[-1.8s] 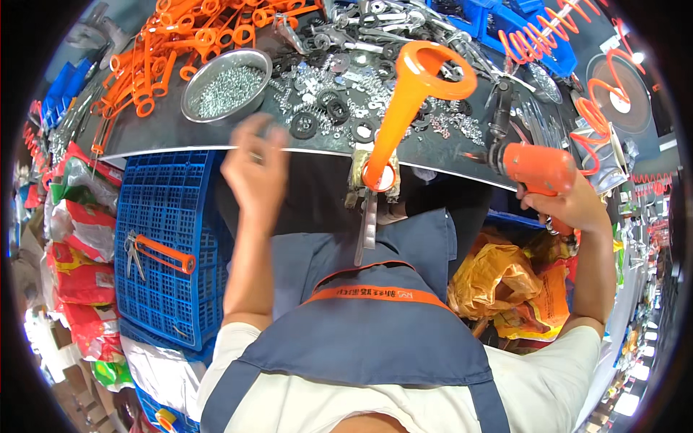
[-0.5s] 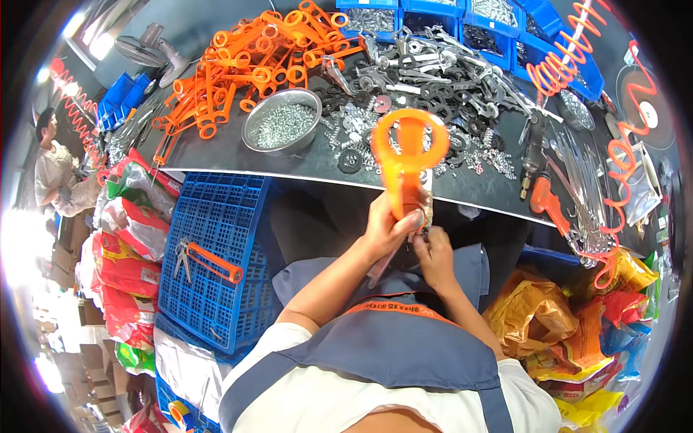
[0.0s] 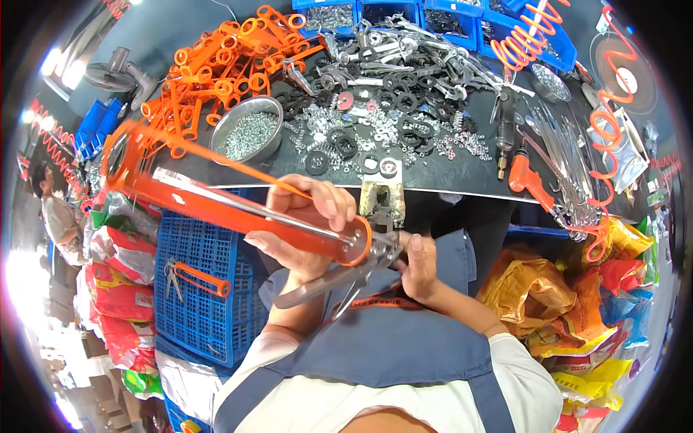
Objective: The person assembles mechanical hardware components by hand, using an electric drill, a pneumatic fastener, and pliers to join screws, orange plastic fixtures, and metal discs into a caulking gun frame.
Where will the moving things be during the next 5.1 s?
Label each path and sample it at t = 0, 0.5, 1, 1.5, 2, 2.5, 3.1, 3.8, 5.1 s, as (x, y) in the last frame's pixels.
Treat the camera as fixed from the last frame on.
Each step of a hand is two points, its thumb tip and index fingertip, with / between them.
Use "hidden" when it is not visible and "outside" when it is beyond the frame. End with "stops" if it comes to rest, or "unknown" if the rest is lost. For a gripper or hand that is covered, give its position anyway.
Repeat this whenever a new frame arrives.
orange caulking gun with metal handle: (260, 220) (376, 168) (364, 159) (360, 156) (359, 165) (364, 160) (367, 160) (376, 144) (380, 137)
black pneumatic driver: (506, 128) (506, 128) (506, 128) (505, 130) (480, 115) (474, 122) (484, 112) (550, 61) outside
round metal plunger disc: hidden hidden (379, 140) (362, 141) (356, 148) (366, 139) (371, 149) (388, 121) hidden
left hand: (227, 254)/(297, 184) (391, 198)/(385, 173) (389, 189)/(388, 173) (384, 178)/(386, 170) (383, 182)/(384, 170) (386, 177)/(387, 168) (387, 181)/(388, 170) (387, 148)/(388, 143) (393, 147)/(388, 139)
right hand: (407, 238)/(388, 251) (386, 170)/(390, 157) (390, 155)/(384, 128) (494, 128)/(489, 116) (459, 113)/(465, 108) (455, 131)/(456, 116) (463, 113)/(469, 104) (523, 46)/(529, 30) (361, 0)/outside

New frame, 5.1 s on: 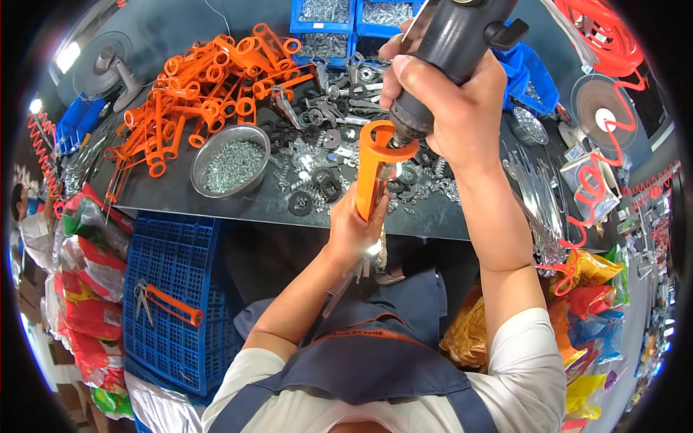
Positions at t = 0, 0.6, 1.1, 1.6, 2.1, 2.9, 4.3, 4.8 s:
orange caulking gun with metal handle: (370, 186) (373, 184) (372, 213) (325, 224) (248, 241) (167, 296) (168, 315) (168, 315)
black pneumatic driver: (446, 56) (408, 34) (540, 76) (491, 183) stops
silver metal trigger handle: hidden hidden hidden hidden hidden (331, 110) (341, 215) (332, 221)
left hand: (382, 197)/(378, 189) (386, 201)/(384, 183) (377, 219)/(380, 208) (363, 248)/(366, 237) (241, 216)/(241, 197) (170, 312)/(156, 291) (349, 235)/(344, 214) (345, 241)/(338, 225)
right hand: (395, 62)/(399, 44) (371, 67)/(375, 49) (508, 63)/(506, 63) (452, 190)/(478, 173) (355, 259)/(353, 215) (329, 109)/(332, 112) (386, 222)/(389, 215) (353, 235)/(358, 230)

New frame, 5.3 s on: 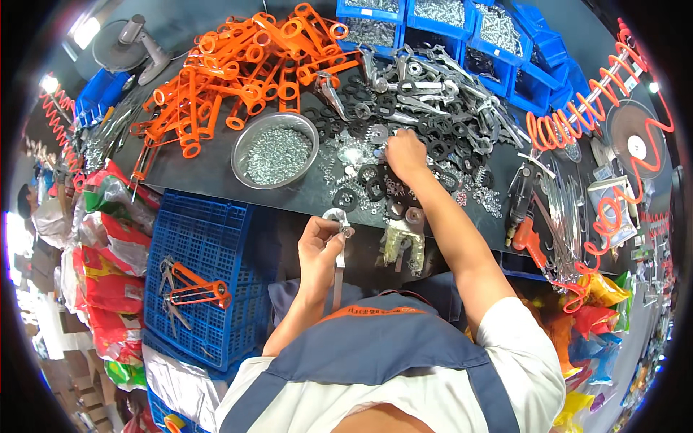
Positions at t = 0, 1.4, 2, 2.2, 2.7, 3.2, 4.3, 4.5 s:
silver metal trigger handle: (339, 240) (377, 253) (389, 256) (338, 244) (368, 251) (346, 234) (367, 216) (411, 225)
thin steel push rod: hidden hidden hidden hidden hidden (396, 250) (410, 250) (437, 287)
left hand: (343, 235)/(340, 228) (382, 236)/(381, 234) (393, 252)/(386, 219) (342, 231)/(343, 202) (369, 239)/(369, 213) (353, 234)/(338, 204) (385, 249)/(407, 225) (384, 268)/(400, 237)
right hand: (395, 144)/(397, 144) (404, 258)/(405, 253) (414, 258)/(418, 240) (543, 223)/(546, 215) (570, 236)/(571, 234) (452, 291)/(441, 273) (402, 259)/(409, 236) (419, 246)/(422, 239)

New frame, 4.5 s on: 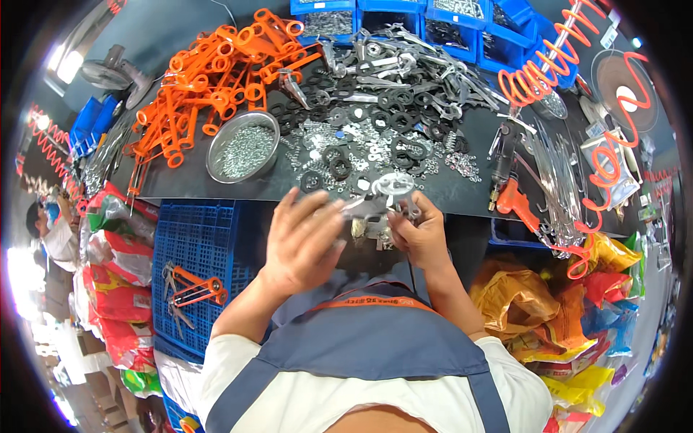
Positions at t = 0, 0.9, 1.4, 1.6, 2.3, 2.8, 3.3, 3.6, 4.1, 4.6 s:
silver metal trigger handle: (374, 198) (306, 243) (323, 238) (347, 229) (352, 231) (364, 246) (379, 237) (388, 241) (385, 241) (380, 246)
thin steel push rod: (409, 260) (372, 262) (385, 260) (401, 261) (407, 259) (406, 268) (419, 268) stops
small metal spring: hidden hidden hidden hidden hidden hidden (439, 133) (443, 144) (405, 211) hidden
left hand: (344, 242)/(349, 206) (335, 242)/(339, 223) (353, 235)/(354, 216) (377, 231)/(378, 212) (378, 235)/(381, 223) (386, 250)/(387, 242) (406, 242)/(404, 242) (413, 247)/(408, 245) (409, 246)/(407, 244) (408, 244)/(421, 217)
right hand: (384, 218)/(387, 211) (362, 135)/(363, 132) (382, 182)/(383, 175) (390, 227)/(388, 219) (396, 219)/(394, 206) (393, 239)/(385, 229) (438, 146)/(439, 140) (443, 141)/(448, 139) (410, 212)/(404, 193) (431, 220)/(412, 211)

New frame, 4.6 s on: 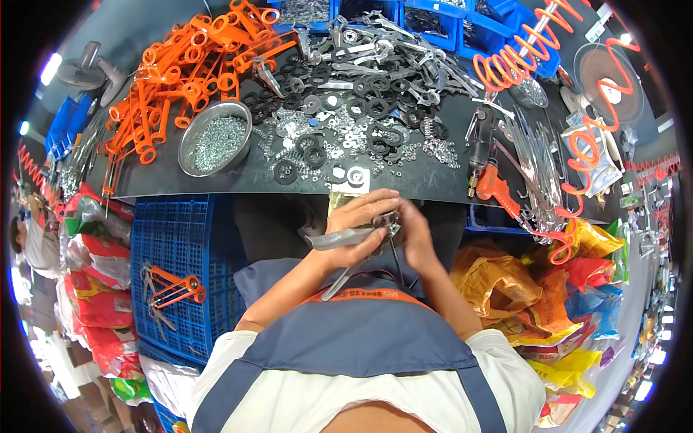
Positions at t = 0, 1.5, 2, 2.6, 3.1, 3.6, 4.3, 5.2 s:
black plastic ring disc: (412, 117) (407, 123) (349, 207) (349, 211) (349, 210) (349, 210) (349, 210) hidden
orange cartridge frame: hidden hidden hidden hidden (222, 75) (194, 99) (327, 103) (341, 162)
left hand: (384, 232)/(397, 203) (328, 250)/(346, 221) (343, 230)/(343, 219) (347, 231)/(345, 225) (245, 94)/(226, 77) (173, 138)/(178, 112) (275, 203)/(282, 151) (348, 227)/(345, 196)
right hand: (407, 206)/(387, 198) (418, 130)/(416, 127) (368, 230)/(363, 219) (367, 233)/(361, 219) (400, 219)/(395, 207) (394, 243)/(391, 233) (366, 160)/(370, 95) (411, 162)/(412, 157)

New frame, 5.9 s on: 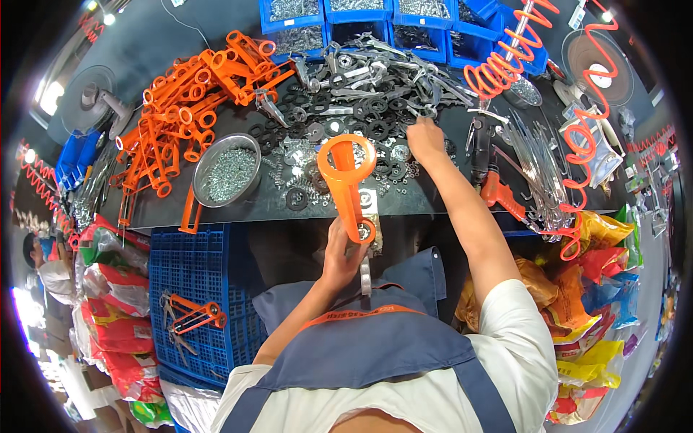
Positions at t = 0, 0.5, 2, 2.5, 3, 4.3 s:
orange pistol-grip drill: (499, 195) (499, 195) (494, 192) (531, 202) (433, 246) (428, 230)
orange cartridge frame: (349, 186) (348, 189) (330, 183) (330, 183) (330, 183) (337, 180)
left hand: (365, 242)/(353, 214) (366, 245)/(345, 216) (251, 175)/(242, 169) (215, 153)/(220, 151) (291, 237)/(301, 235) (369, 253)/(369, 240)
right hand: (414, 135)/(415, 135) (405, 191)/(407, 188) (502, 202)/(501, 181) (525, 204)/(515, 188) (420, 278)/(404, 245) (419, 252)/(411, 234)

